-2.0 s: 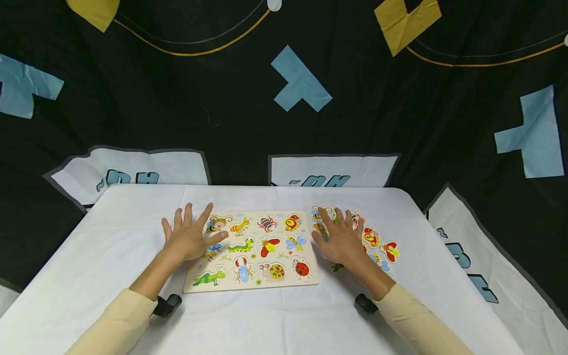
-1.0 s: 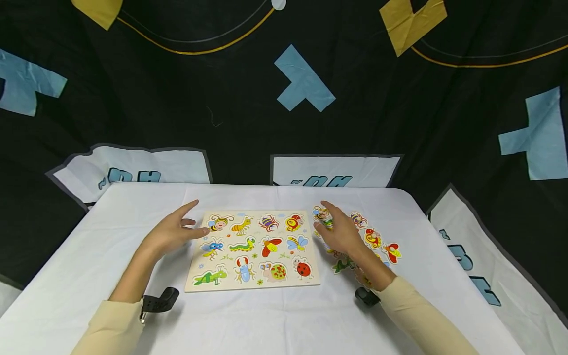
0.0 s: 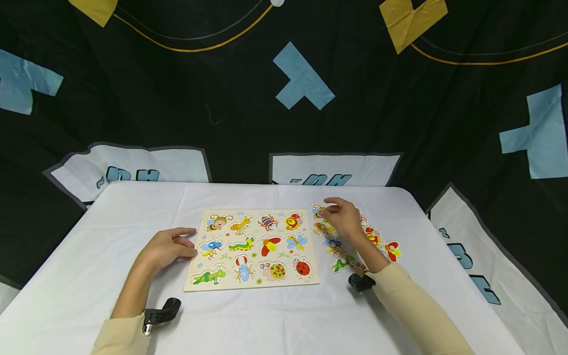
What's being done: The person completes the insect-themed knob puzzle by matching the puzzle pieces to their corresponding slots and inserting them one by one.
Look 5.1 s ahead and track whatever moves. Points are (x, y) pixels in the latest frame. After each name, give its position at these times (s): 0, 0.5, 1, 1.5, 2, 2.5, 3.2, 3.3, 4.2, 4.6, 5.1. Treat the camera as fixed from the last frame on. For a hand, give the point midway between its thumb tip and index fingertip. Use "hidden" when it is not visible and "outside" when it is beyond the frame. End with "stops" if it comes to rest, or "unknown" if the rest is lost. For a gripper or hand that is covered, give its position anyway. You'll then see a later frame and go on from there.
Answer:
bee puzzle piece: (320, 212) (320, 212) (320, 213) (320, 213) (320, 213) (319, 213) (319, 213) (319, 212) (308, 208) (295, 209) (273, 211)
right hand: (316, 205) (315, 201) (314, 205) (314, 209) (312, 210) (312, 210) (313, 210) (312, 210) (302, 206) (289, 208) (267, 211)

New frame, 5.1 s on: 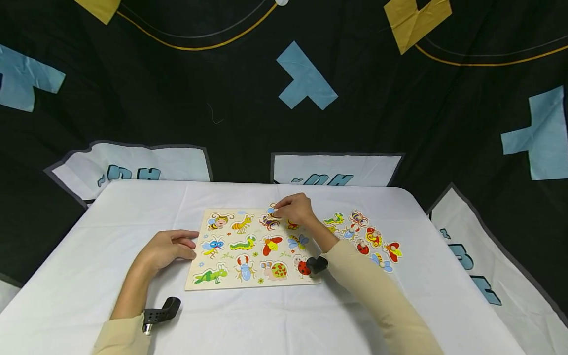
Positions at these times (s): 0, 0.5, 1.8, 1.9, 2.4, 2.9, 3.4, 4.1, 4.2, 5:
bee puzzle piece: (275, 211) (253, 214) (219, 220) stops
right hand: (268, 210) (247, 214) (216, 221) (215, 221) (210, 221) (209, 219) (209, 220) (211, 221) (211, 220) (241, 211)

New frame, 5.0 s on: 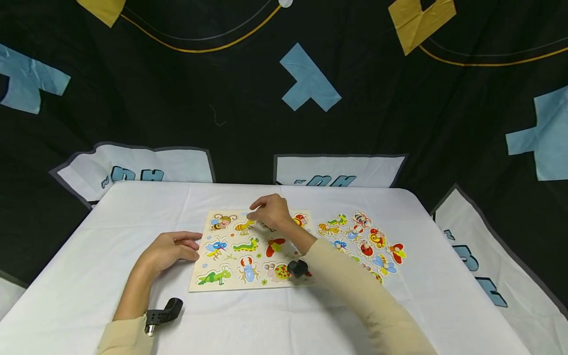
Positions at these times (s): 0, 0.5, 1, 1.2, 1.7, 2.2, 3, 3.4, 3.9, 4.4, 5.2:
orange ant puzzle piece: (328, 230) (328, 230) (328, 230) (328, 230) (328, 230) (328, 230) (327, 231) (327, 231) (327, 230) (326, 229) (317, 224)
right hand: (244, 212) (266, 207) (295, 207) (304, 209) (317, 218) (320, 223) (319, 228) (319, 227) (320, 227) (319, 226) (311, 220)

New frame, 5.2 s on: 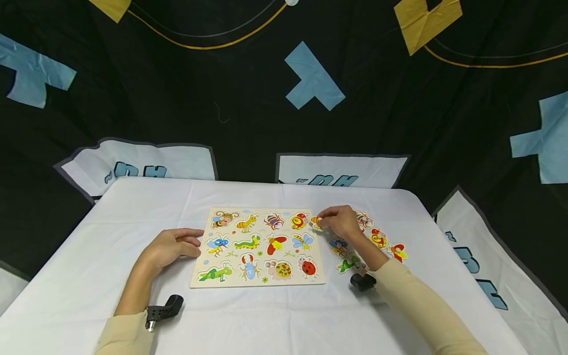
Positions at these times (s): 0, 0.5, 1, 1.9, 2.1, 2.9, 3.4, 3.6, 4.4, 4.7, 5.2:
orange ant puzzle piece: (319, 223) (303, 220) (290, 219) (264, 220) (256, 221) (246, 223) stops
right hand: (312, 219) (297, 216) (282, 215) (255, 216) (249, 219) (240, 222) (238, 222) (238, 222) (239, 222) (238, 223) (241, 218)

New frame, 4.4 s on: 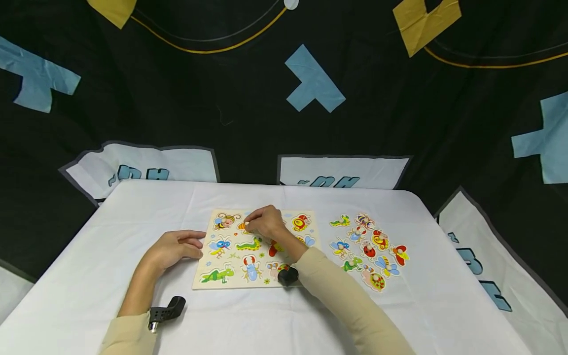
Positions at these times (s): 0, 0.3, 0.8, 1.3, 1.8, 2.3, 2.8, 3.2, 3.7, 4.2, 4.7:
right hand: (240, 224) (240, 225) (243, 220) (261, 214) (284, 213) (304, 213) (333, 209) (349, 208) (357, 213) stops

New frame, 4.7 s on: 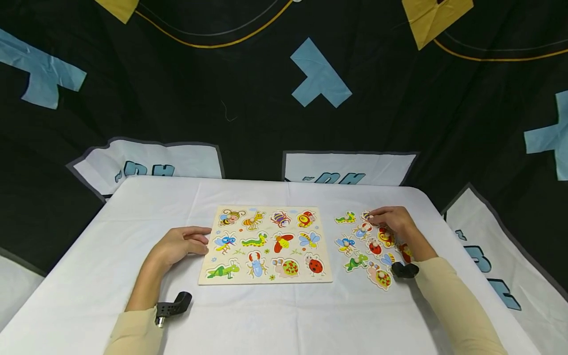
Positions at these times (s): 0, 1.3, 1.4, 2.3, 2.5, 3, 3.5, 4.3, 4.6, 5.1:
striped spider puzzle piece: (371, 218) (369, 215) (368, 215) (344, 215) (339, 213) (323, 214) (307, 217) (286, 219) (282, 220) (280, 219)
right hand: (362, 215) (363, 211) (361, 211) (337, 212) (331, 212) (315, 212) (300, 214) (282, 218) (277, 219) (273, 217)

